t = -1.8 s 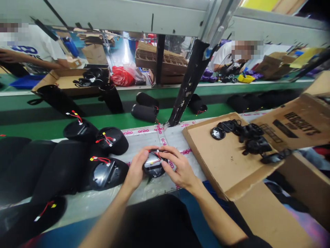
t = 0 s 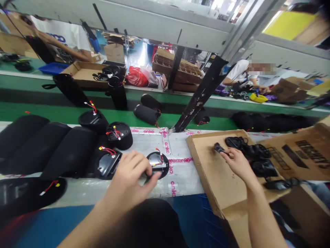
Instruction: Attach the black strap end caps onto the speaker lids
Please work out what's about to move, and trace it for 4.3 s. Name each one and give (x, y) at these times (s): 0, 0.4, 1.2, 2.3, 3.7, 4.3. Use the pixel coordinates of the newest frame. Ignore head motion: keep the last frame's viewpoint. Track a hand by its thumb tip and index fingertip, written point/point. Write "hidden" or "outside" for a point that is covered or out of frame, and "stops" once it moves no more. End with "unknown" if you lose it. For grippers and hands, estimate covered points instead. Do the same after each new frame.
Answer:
black end cap with strap: (219, 148) (172, 165) (182, 156) (174, 161) (168, 164) (164, 163)
left hand: (157, 167)/(149, 173) (168, 162)/(166, 157) (168, 161)/(166, 160) (169, 160)/(170, 163) (168, 160)/(167, 161) (165, 161)/(166, 162)
right hand: (219, 147)/(223, 154) (169, 176)/(170, 174) (185, 167)/(178, 143) (185, 176)/(175, 150) (174, 181)/(176, 150) (175, 186)/(170, 152)

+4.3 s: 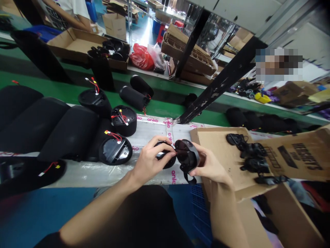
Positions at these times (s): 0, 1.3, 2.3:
black end cap with strap: (187, 155) (163, 154) (162, 153)
left hand: (174, 151)/(175, 153) (153, 150)/(159, 139) (154, 181)/(165, 152)
right hand: (186, 177)/(179, 143) (175, 154)/(174, 145) (153, 166)/(160, 145)

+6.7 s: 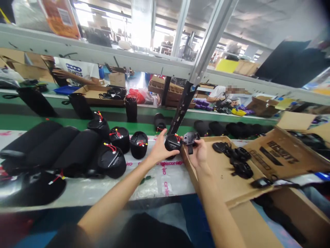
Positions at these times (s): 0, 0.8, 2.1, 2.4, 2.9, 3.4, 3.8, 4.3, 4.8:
black cylindrical speaker: (173, 143) (160, 157) (162, 156) (163, 156) (162, 155) (161, 155) (162, 157) stops
left hand: (178, 153)/(169, 132) (162, 155)/(163, 153) (167, 151)/(166, 150) (168, 152)/(167, 150) (166, 152)/(165, 151) (166, 152)/(166, 149) (165, 153)/(168, 152) (166, 152)/(168, 152) (167, 156)/(169, 155)

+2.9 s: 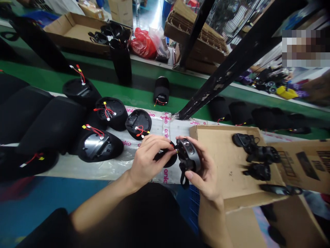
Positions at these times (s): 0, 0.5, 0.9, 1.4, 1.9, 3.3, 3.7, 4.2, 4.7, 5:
black cylindrical speaker: (167, 154) (166, 156) (167, 160) (168, 160) (167, 161) (163, 157) (161, 158) (159, 159) (165, 161) (165, 160)
black end cap with strap: (189, 155) (188, 156) (190, 155) (190, 158) (189, 158) (184, 162) (174, 164) (171, 163) (167, 160) (166, 160)
left hand: (174, 151)/(174, 151) (174, 150)/(176, 148) (172, 151)/(177, 153) (174, 151)/(177, 153) (174, 156)/(177, 157) (168, 154)/(170, 155) (167, 158)/(171, 155) (165, 160)/(169, 155) (160, 147)/(171, 139) (155, 148)/(162, 142)
right hand: (184, 170)/(188, 139) (182, 166)/(189, 138) (188, 165)/(189, 137) (186, 171)/(188, 140) (188, 172)/(187, 140) (180, 179)/(186, 140) (165, 180)/(181, 141) (157, 177)/(181, 143) (168, 167)/(180, 140) (178, 156)/(178, 146)

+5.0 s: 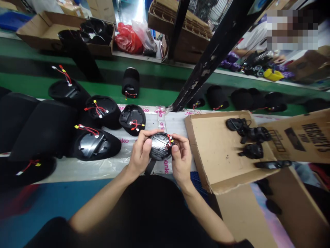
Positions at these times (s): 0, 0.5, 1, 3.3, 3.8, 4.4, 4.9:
black cylindrical speaker: (160, 148) (162, 148) (159, 155) (129, 59) stops
black end cap with strap: (160, 146) (162, 146) (159, 154) (126, 39) stops
black cylindrical speaker: (131, 82) (131, 82) (131, 82) (129, 99) (128, 96) stops
black cylindrical speaker: hidden (199, 98) (199, 98) (199, 98) (197, 116) (192, 152) (167, 153)
left hand: (151, 140)/(158, 134) (151, 142)/(157, 133) (146, 141)/(153, 133) (122, 106)/(134, 96) (140, 76)/(134, 75) (150, 196)/(154, 154) (164, 165)/(160, 138)
right hand: (174, 145)/(174, 137) (172, 148)/(174, 140) (172, 148)/(169, 137) (160, 105)/(160, 102) unknown

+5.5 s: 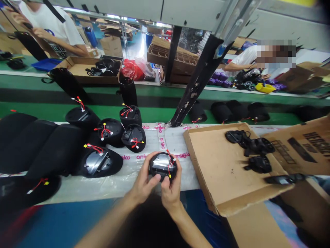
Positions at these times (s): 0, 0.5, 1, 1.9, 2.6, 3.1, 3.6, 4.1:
black end cap with strap: hidden hidden hidden hidden (208, 162) (176, 170) (185, 160) (185, 165)
left hand: (159, 172)/(159, 153) (166, 158)/(170, 153) (165, 159)/(164, 149) (158, 148)/(155, 153) (163, 169)/(162, 162) (171, 163)/(171, 156) (165, 164)/(168, 162) (163, 170)/(178, 163)
right hand: (165, 174)/(171, 156) (174, 169)/(173, 152) (168, 159)/(170, 154) (195, 148)/(199, 148) (225, 164)/(226, 164) (174, 176)/(176, 164) (198, 156)/(176, 147) (197, 162)/(179, 151)

